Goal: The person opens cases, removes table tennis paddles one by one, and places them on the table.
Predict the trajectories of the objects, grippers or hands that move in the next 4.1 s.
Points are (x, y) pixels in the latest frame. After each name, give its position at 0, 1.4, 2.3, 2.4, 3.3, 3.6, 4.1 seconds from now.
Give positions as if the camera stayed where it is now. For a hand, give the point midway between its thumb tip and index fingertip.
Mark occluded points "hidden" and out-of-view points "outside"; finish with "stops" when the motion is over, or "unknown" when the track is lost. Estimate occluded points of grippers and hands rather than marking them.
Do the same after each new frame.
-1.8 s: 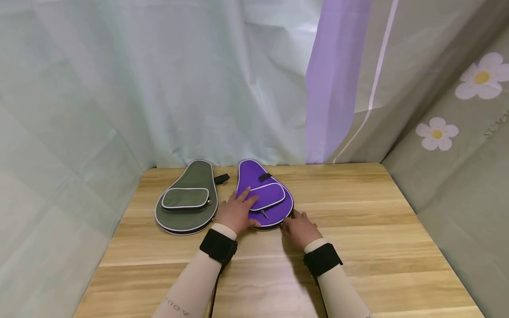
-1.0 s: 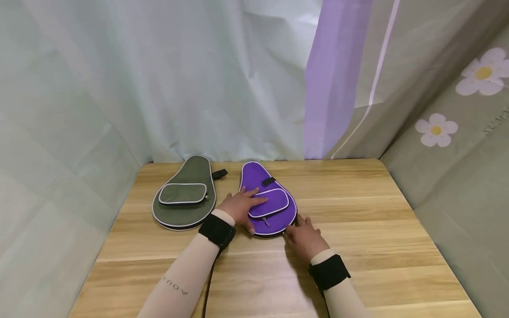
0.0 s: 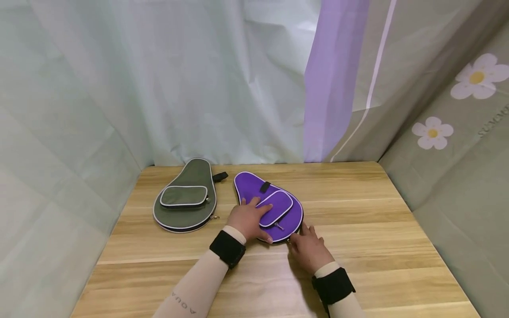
left hand: (263, 224) (258, 212) (262, 215) (262, 215) (259, 219) (270, 218) (271, 225)

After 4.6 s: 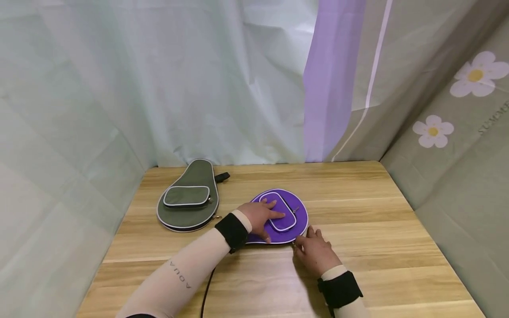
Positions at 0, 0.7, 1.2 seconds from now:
left hand: (269, 230) (276, 223) (277, 220)

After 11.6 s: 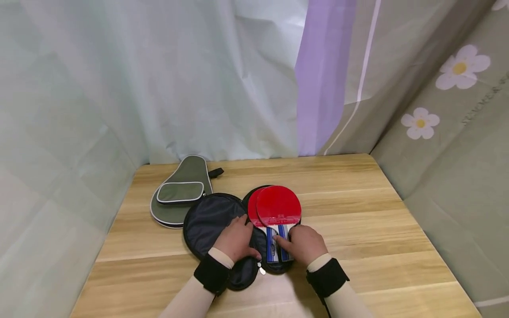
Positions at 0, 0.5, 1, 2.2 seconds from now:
red table tennis paddle with blue handle: (279, 214) (275, 212) (274, 211) (311, 199)
right hand: (275, 245) (276, 242) (277, 243) (309, 226)

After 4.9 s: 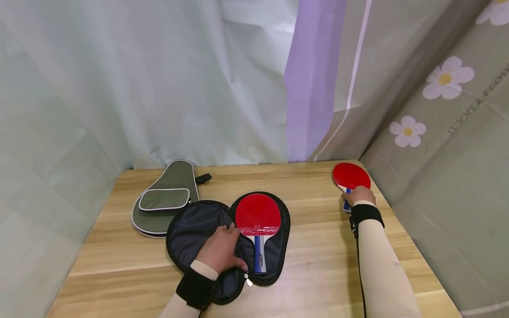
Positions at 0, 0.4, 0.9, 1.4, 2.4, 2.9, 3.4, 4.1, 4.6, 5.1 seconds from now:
red table tennis paddle with blue handle: (258, 223) (258, 223) (258, 223) (258, 223) (261, 223) (265, 221) (284, 209) (301, 192) (302, 186) (303, 183)
right hand: (340, 200) (329, 201) (271, 228) (252, 255) (264, 250) (270, 247) (287, 235) (304, 217) (306, 209) (306, 205)

